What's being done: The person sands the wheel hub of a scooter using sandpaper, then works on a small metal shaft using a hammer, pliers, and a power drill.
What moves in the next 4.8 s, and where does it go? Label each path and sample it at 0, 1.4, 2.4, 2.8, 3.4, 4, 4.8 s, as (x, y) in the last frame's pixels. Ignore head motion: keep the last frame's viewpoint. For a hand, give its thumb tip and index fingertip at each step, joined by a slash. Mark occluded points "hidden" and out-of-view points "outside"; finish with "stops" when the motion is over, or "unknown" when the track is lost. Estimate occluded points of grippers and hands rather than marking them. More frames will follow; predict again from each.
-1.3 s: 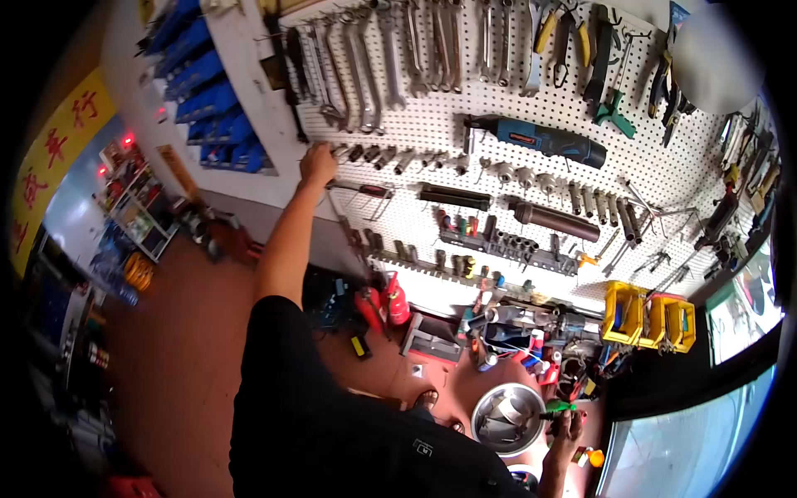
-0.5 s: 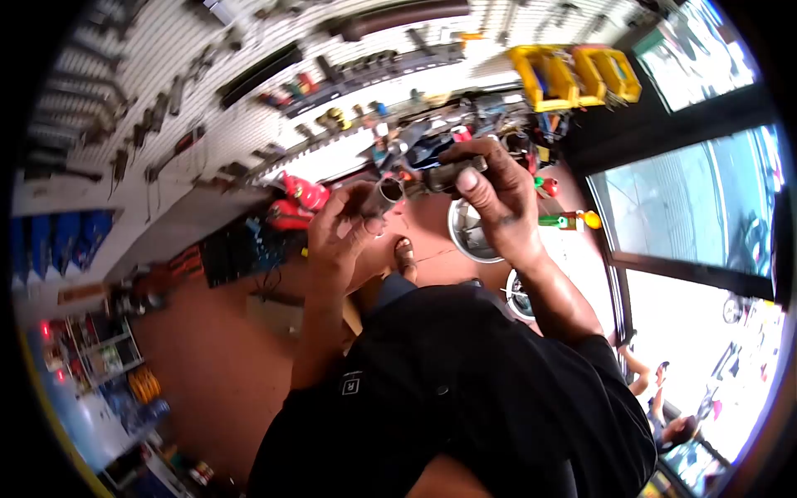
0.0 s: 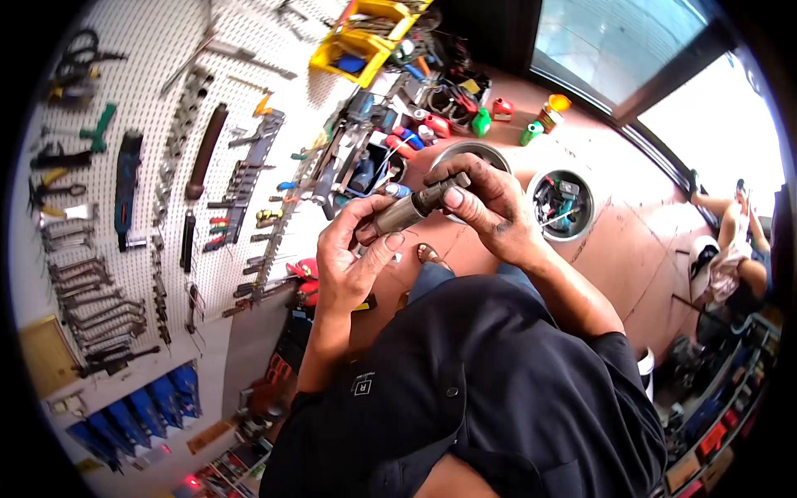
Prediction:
silver deep socket: (394, 218) (240, 313) (168, 325) (167, 326) hidden hidden hidden
dark deep socket: hidden hidden hidden (165, 337) (199, 364) (316, 278) (368, 258)
small metal shaft: (440, 192) (491, 197) (307, 255) (309, 251) (294, 265) (340, 265) (403, 242)
left hand: (398, 235)/(386, 202) (245, 310)/(233, 301) (170, 324)/(164, 326) (162, 336)/(161, 338) (200, 371)/(197, 358) (321, 296)/(314, 259) (401, 270)/(379, 230)
right hand: (443, 196)/(431, 182) (492, 182)/(483, 180) (296, 250)/(306, 249) (301, 248)/(309, 243) (286, 260)/(292, 255) (336, 278)/(334, 257) (407, 267)/(398, 233)

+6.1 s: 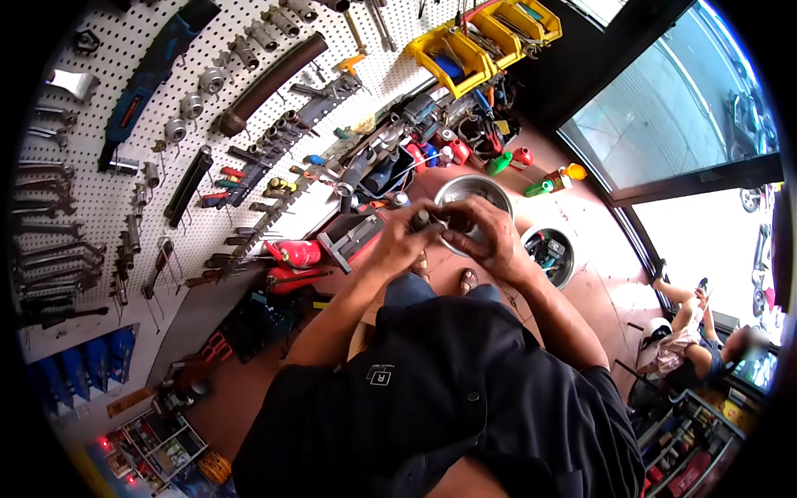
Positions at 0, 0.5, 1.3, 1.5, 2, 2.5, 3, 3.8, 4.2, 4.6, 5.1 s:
dark deep socket: (421, 222) (406, 201) (462, 254) (455, 266) (451, 264) (446, 262) hidden hidden hidden hidden hidden
small metal shaft: (437, 224) (424, 219) (455, 258) (448, 271) (437, 289) (440, 267) (538, 334) (599, 349) (640, 292) (686, 267) (710, 236)
green-handled screwdriver: hidden hidden hidden hidden (500, 81) (541, 246) (551, 330) (608, 346) (648, 290) (691, 269) (714, 235)
left hand: (438, 230)/(444, 216) (411, 199)/(411, 194) (469, 249)/(468, 246) (462, 259)/(460, 257) (449, 275)/(446, 273) (464, 265)/(466, 256) (547, 337)/(559, 320) (608, 354)/(613, 339) (649, 299)/(651, 284) (694, 276)/(692, 263) (715, 242)/(715, 230)
right hand: (451, 237)/(450, 213) (522, 144)/(523, 144) (471, 80)/(471, 75) (464, 79)/(466, 74) (513, 82)/(518, 77) (579, 258)/(573, 261) (574, 349)/(570, 344) (644, 378)/(639, 375) (686, 326)/(680, 324) (697, 296)/(691, 296) (719, 249)/(716, 248)

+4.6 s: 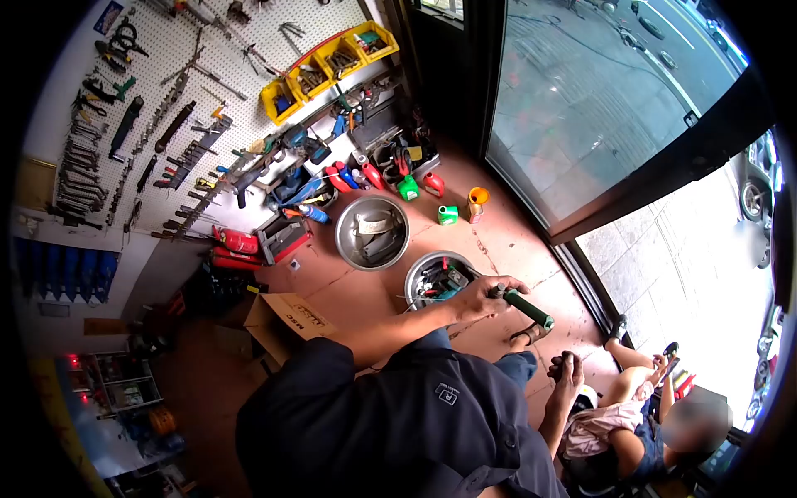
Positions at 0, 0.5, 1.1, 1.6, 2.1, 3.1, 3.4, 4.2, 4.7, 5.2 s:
small metal shaft: (496, 293) (594, 256) (553, 264) (670, 242) (689, 177) (718, 86) (692, 59) (676, 37) (657, 30) (653, 47)
green-handled screwdriver: (511, 298) (607, 257) (568, 267) (674, 255) (695, 185) (724, 96) (714, 89) (682, 39) (659, 29) (649, 44)
left hand: (509, 309)/(524, 291) (607, 268)/(614, 248) (572, 274)/(578, 258) (678, 258)/(676, 253) (696, 187)/(693, 182) (723, 91)/(720, 88) (697, 62)/(695, 62) (679, 38)/(676, 36) (659, 29)/(656, 29) (654, 48)/(651, 46)
right hand: (571, 356)/(563, 354) (660, 292)/(654, 291) (624, 287)/(617, 287) (688, 280)/(682, 281) (709, 189)/(700, 188) (735, 105)/(729, 104) (716, 89)/(712, 89) (687, 43)/(684, 43) (666, 30)/(662, 32) (625, 45)/(624, 45)

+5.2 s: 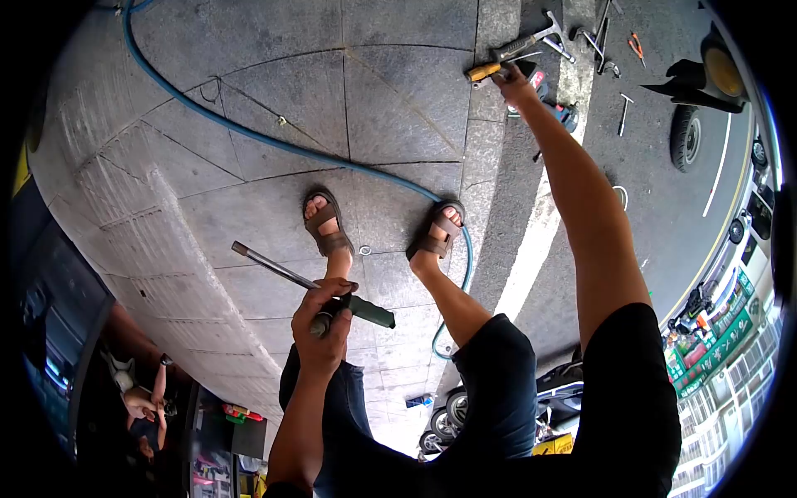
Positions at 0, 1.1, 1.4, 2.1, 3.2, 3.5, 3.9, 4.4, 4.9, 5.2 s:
small metal shaft: (320, 325) (413, 367) (488, 183) (495, 148) (489, 148) stops
green-handled screwdriver: (321, 289) (416, 344) (493, 158) (510, 135) stops
steel hammer: (526, 42) (571, 182) (550, 224) (497, 236) (514, 199) (512, 183) (510, 182) (508, 180) (529, 197) (505, 182)
left hand: (347, 313)/(343, 292) (430, 358)/(435, 345) (495, 187)/(506, 178) (504, 156)/(505, 149) (488, 156)/(498, 145) stops
right hand: (487, 74)/(498, 66) (597, 209)/(589, 198) (557, 238)/(557, 225) (478, 263)/(473, 262) (507, 225)/(514, 218) (508, 214)/(515, 207) (502, 212)/(510, 206) (504, 211)/(511, 205) (508, 215)/(515, 211) (498, 211)/(505, 210)

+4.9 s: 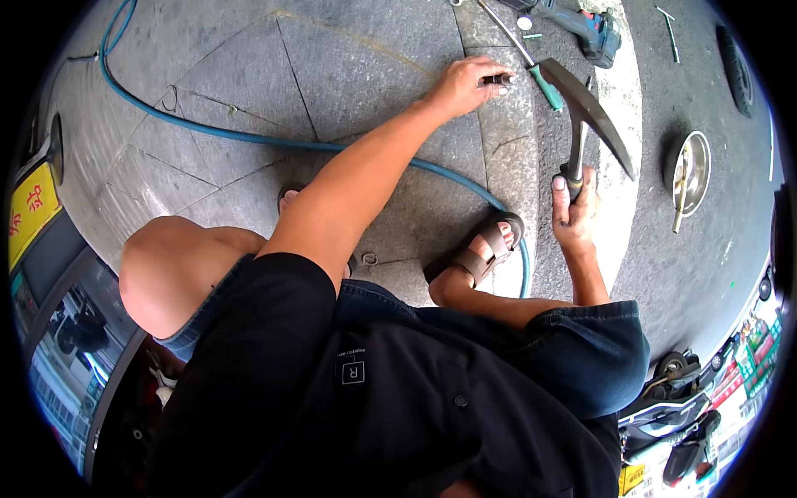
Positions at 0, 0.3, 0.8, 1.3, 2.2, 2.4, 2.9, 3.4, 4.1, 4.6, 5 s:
steel hammer: (579, 139) (534, 127) (551, 131) (558, 126) (599, 161) (541, 122) (539, 122) (544, 121) (533, 122) (545, 122) (549, 117)
right hand: (550, 171)/(561, 163) (535, 171)/(546, 169) (538, 172)/(551, 168) (542, 165)/(556, 163) (554, 173)/(563, 167) (540, 162)/(552, 162) (541, 165)/(551, 167) (543, 163)/(554, 165) stops

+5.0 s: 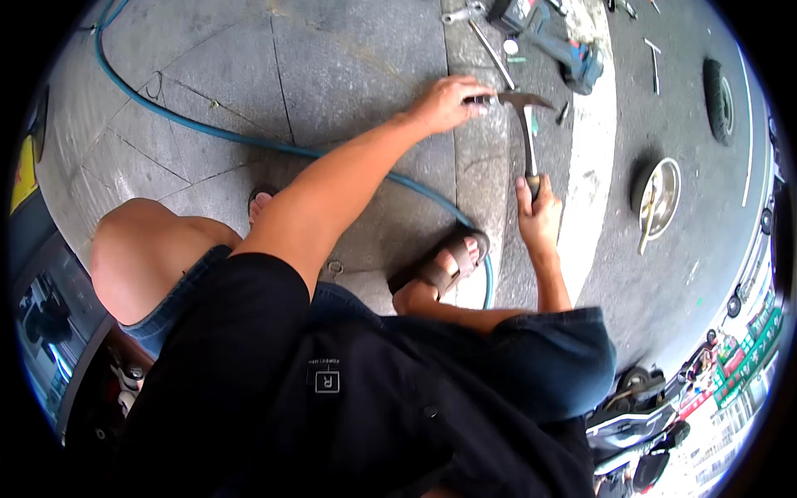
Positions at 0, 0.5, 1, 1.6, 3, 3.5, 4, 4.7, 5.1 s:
dark deep socket: (470, 101) (469, 100) (471, 100) (472, 102) (486, 106) stops
small metal shaft: (484, 100) (484, 99) (481, 99) (485, 100) (541, 62) (670, 234) (336, 114) (405, 117) (456, 115)
steel hammer: (528, 141) (524, 142) (517, 142) (525, 137) (555, 237) (580, 232) stops
long metal tube: hidden hidden hidden hidden outside outside outside (634, 60) (602, 152)
left hand: (485, 114)/(492, 94) (486, 112)/(493, 94) (485, 111)/(490, 91) (485, 116)/(492, 97) (534, 38)/(566, 57) (660, 230)/(691, 202) (349, 129)/(339, 110) (404, 125)/(391, 114) (451, 122)/(440, 108)
right hand: (518, 183)/(528, 189) (516, 181)/(527, 185) (518, 188)/(528, 186) (518, 183)/(528, 186) (557, 228)/(558, 229) (520, 134)/(526, 126) (581, 22)/(587, 17) (640, 73)/(628, 74) (601, 164)/(590, 169)

